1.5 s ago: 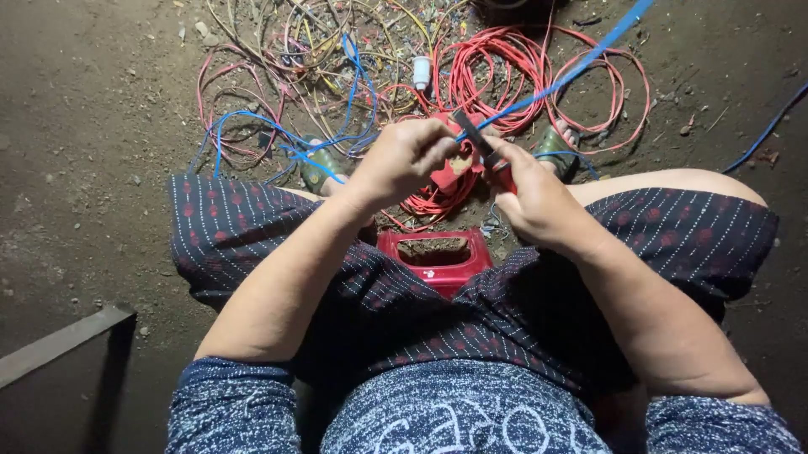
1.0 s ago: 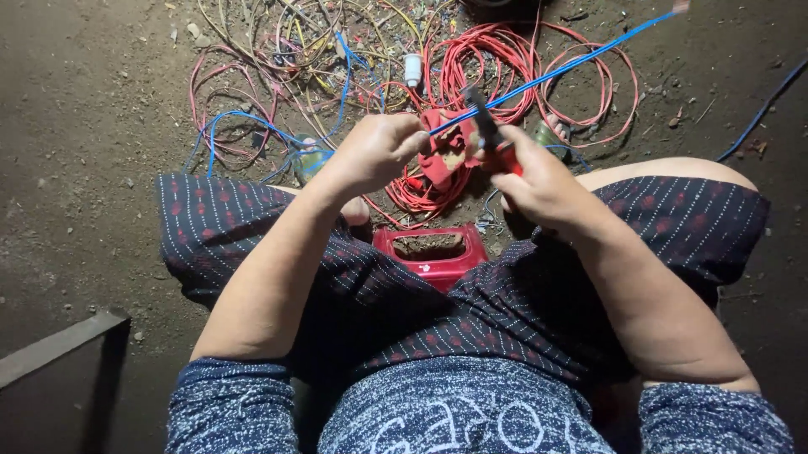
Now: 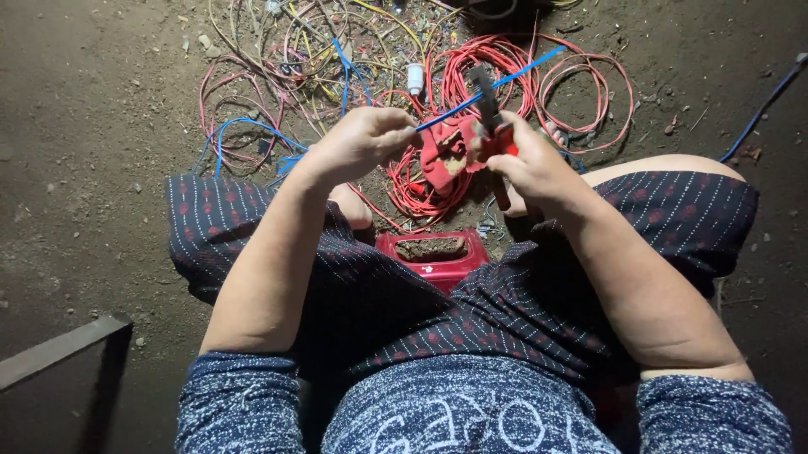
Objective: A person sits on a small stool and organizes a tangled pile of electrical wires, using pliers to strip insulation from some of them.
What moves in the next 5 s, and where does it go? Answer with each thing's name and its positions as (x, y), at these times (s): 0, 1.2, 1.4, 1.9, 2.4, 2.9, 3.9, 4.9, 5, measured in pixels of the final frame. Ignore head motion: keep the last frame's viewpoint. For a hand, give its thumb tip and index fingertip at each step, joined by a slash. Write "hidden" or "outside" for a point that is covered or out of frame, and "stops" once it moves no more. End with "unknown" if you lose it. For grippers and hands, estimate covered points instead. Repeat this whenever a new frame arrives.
red-handled pliers: (496, 129) (475, 123) (474, 134) (478, 132) (468, 137) (464, 140) (462, 135) (479, 126) (479, 123)
left hand: (410, 134)/(417, 146) (426, 134)/(428, 146) (423, 127)/(427, 141) (418, 122)/(420, 136) (425, 127)/(429, 136) (426, 133)/(428, 143) (429, 136)/(437, 134) (414, 138)/(421, 130) (415, 140)/(420, 134)
right hand: (475, 172)/(481, 119) (500, 162)/(487, 110) (477, 176)/(470, 126) (477, 174)/(474, 123) (473, 175)/(463, 124) (471, 177)/(460, 132) (485, 179)/(469, 126) (478, 165)/(481, 118) (491, 161)/(488, 111)

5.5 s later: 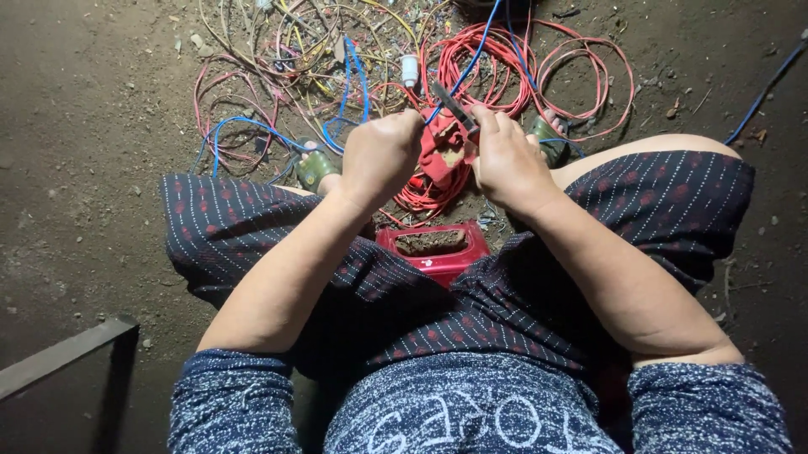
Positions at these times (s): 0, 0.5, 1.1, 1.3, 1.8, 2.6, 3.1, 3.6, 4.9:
red-handled pliers: (463, 120) (454, 133) (477, 130) (474, 138) (447, 148) (441, 152) (431, 138) (434, 141) (430, 150)
blue wire: (433, 115) (440, 103) (422, 118) (426, 121) (418, 131) (414, 117) (415, 115) (405, 119) (395, 128)
left hand: (413, 136)/(415, 134) (414, 129)/(417, 121) (394, 157)/(404, 156) (401, 153)/(407, 151) (415, 157)/(411, 169) (408, 130)/(410, 125) (402, 133)/(402, 130) (397, 133)/(397, 131) (384, 144)/(394, 156)
right hand: (479, 157)/(473, 111) (463, 164)/(456, 124) (473, 162)/(470, 122) (458, 170)/(454, 121) (461, 178)/(450, 138) (434, 179)/(429, 159) (451, 171)/(443, 129) (431, 174)/(432, 133) (426, 174)/(425, 146)

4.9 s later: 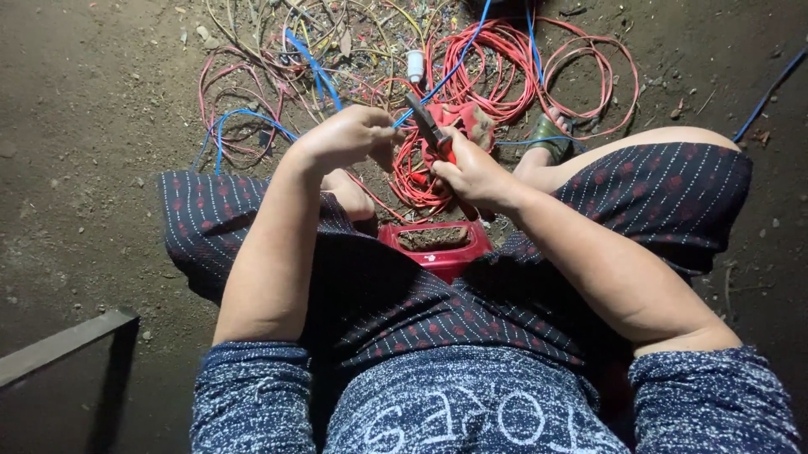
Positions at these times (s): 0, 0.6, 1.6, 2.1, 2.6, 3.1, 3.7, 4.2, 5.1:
red-handled pliers: (438, 143) (441, 133) (447, 132) (457, 130) (446, 143) (444, 135) (445, 134) (435, 131) (433, 129)
blue wire: (404, 119) (410, 106) (395, 96) (413, 90) (408, 103) (402, 95) (389, 100) (391, 93) (397, 98)
left hand: (394, 134)/(404, 146) (395, 123)/(403, 121) (362, 92)/(353, 110) (392, 103)/(396, 104) (387, 112)/(393, 112) (384, 100)/(378, 121) (355, 101)/(353, 122) (369, 90)/(362, 106) (387, 109)/(386, 121)
right hand: (434, 166)/(433, 138) (435, 164)/(438, 127) (440, 153)/(441, 145) (448, 151)/(444, 133) (443, 159)/(435, 149) (439, 154)/(431, 148) (440, 154)/(431, 142) (432, 154)/(417, 138) (430, 153)/(417, 136)

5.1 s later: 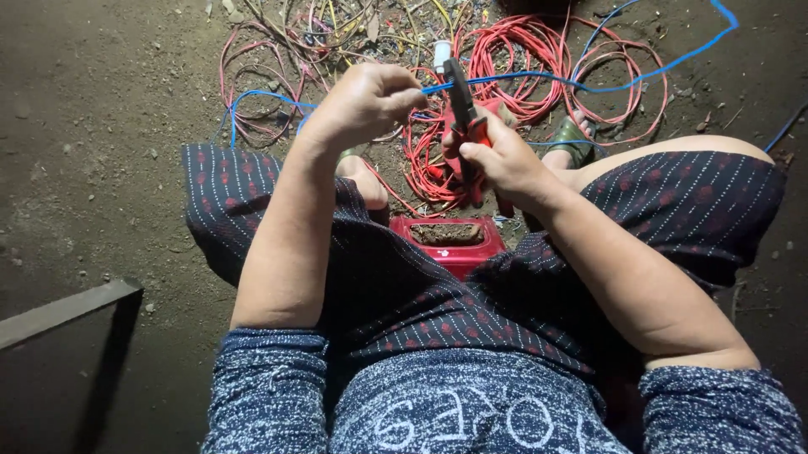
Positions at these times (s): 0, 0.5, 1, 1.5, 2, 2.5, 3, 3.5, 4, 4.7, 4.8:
red-handled pliers: (468, 124) (475, 119) (474, 120) (475, 121) (477, 123) (471, 131) (517, 100) (522, 100) (510, 103) (492, 114) (491, 111)
blue wire: (436, 88) (436, 95) (436, 98) (436, 97) (436, 103) (441, 102) (443, 77) (442, 69) (466, 110) (446, 77) (444, 75)
left hand: (425, 99)/(422, 112) (424, 103)/(416, 113) (424, 103)/(416, 111) (424, 103)/(418, 108) (423, 119)/(416, 129) (434, 109)/(428, 115) (417, 108)/(410, 118) (402, 82)/(394, 98) (452, 155)/(435, 165) (419, 86)/(410, 99) (415, 89)/(412, 99)
right hand: (463, 147)/(451, 129) (474, 141)/(467, 100) (475, 143)/(469, 103) (475, 145)/(466, 103) (478, 144)/(468, 104) (475, 153)/(455, 122) (510, 115)/(501, 104) (511, 115)/(506, 101) (504, 123)/(490, 106) (482, 133)/(477, 124) (484, 133)/(475, 124)

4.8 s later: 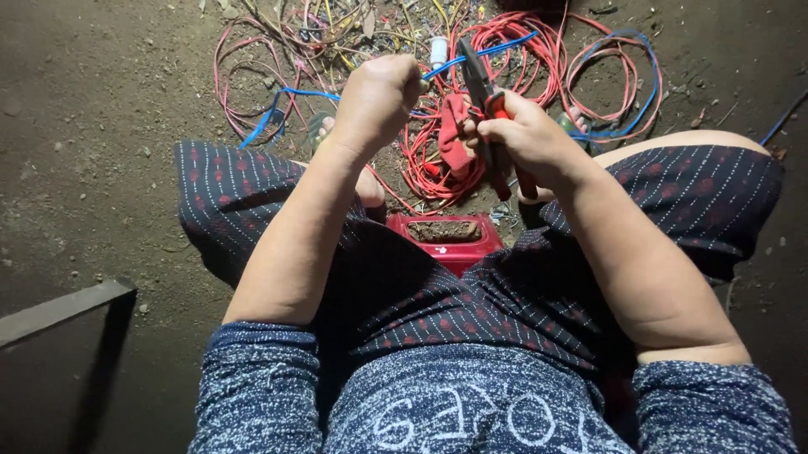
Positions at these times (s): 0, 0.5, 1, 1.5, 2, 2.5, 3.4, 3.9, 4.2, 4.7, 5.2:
red-handled pliers: (490, 105) (481, 106) (492, 83) (519, 78) (514, 116) (490, 116) (493, 107) (503, 123) (503, 120) (507, 89) (492, 121)
blue wire: (442, 69) (444, 82) (436, 94) (461, 77) (445, 81) (448, 83) (443, 86) (459, 83) (469, 78) (459, 66) (444, 63)
left hand: (412, 83)/(409, 93) (429, 90)/(423, 104) (410, 99)/(403, 122) (438, 97)/(437, 116) (407, 80)/(405, 85) (434, 94)/(429, 103) (418, 101)/(424, 111) (412, 93)/(418, 114) (437, 108)/(442, 103) (443, 92)/(453, 106) (418, 59)/(416, 73)
right hand: (482, 128)/(473, 118) (479, 129)/(473, 92) (502, 118)/(502, 75) (500, 105)/(527, 48) (515, 140)/(499, 130) (493, 140)/(468, 114) (504, 136)/(483, 97) (497, 142)/(486, 137) (487, 136)/(483, 129) (507, 125)/(511, 59) (488, 145)/(473, 124)

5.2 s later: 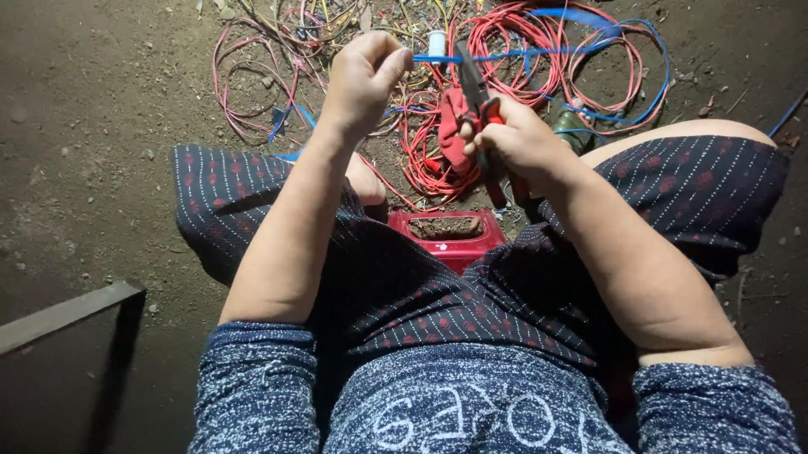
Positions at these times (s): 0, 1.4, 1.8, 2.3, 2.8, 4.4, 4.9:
red-handled pliers: (486, 116) (477, 105) (549, 88) (606, 73) (606, 52) (665, 33) (528, 117)
blue wire: (436, 58) (429, 59) (420, 31) outside outside outside (313, 57)
left hand: (409, 55)/(407, 69) (413, 48)/(419, 78) (357, 70)/(362, 75) unknown
right hand: (482, 140)/(467, 120) (482, 137)/(456, 95) (541, 113)/(521, 89) (587, 111)/(580, 31) (591, 92)/(588, 32) (639, 66)/(656, 30) (517, 153)/(497, 115)

